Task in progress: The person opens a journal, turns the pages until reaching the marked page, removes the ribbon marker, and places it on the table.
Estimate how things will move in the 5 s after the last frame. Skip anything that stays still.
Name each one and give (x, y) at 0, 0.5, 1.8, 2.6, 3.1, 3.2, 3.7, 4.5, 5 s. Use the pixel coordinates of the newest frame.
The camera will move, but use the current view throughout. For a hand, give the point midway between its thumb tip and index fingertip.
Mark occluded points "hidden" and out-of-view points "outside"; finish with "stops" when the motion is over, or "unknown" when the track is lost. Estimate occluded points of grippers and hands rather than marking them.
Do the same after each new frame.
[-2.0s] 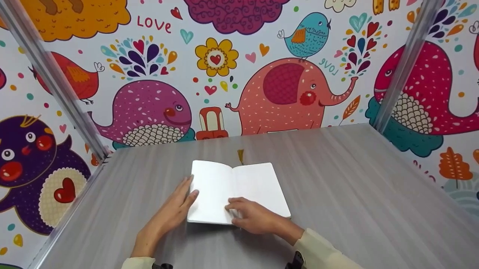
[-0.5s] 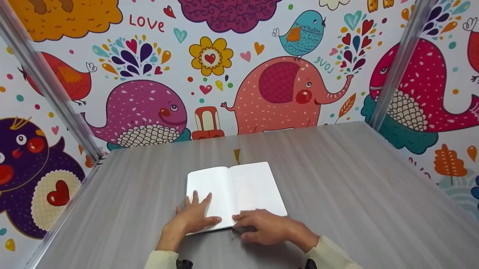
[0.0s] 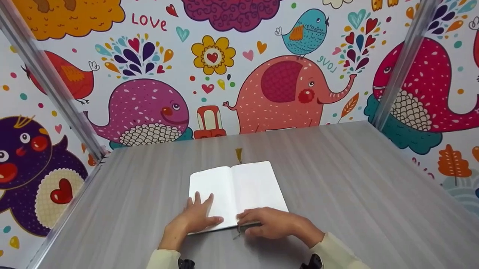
right hand: (242, 233) (251, 220) (267, 217) (266, 214) (271, 212) (268, 208) (270, 184) (274, 180) (269, 184)

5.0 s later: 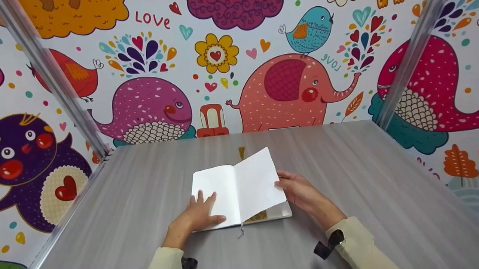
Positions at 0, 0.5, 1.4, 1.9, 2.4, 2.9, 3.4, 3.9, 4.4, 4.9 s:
left hand: (219, 209) (219, 209) (217, 208) (207, 204) (190, 182) (209, 191) (207, 201) (207, 204) (209, 205) (215, 205)
right hand: (272, 182) (263, 176) (240, 183) (228, 199) (222, 212) (222, 220) (228, 223) (233, 218) (248, 191) (255, 190)

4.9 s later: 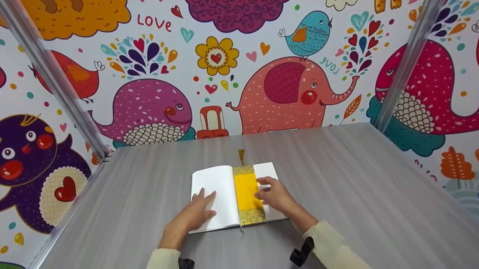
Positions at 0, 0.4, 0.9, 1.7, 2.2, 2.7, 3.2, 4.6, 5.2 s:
yellow bookmark with tassel: (248, 194) (248, 194) (247, 194) (252, 188) (261, 183) (283, 170) (309, 165) (365, 179) (359, 182)
right hand: (255, 191) (254, 194) (252, 198) (255, 189) (265, 182) (288, 170) (314, 165) (371, 181) (368, 184)

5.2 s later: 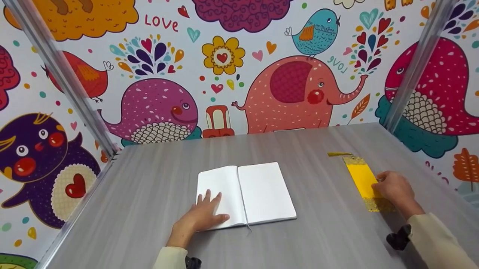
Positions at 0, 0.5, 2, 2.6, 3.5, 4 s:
green journal with white pages: (243, 195) (243, 195) (245, 193) (256, 192) (267, 189) (266, 192)
right hand: (376, 186) (372, 183) (287, 196) (284, 192) (288, 192) (287, 201)

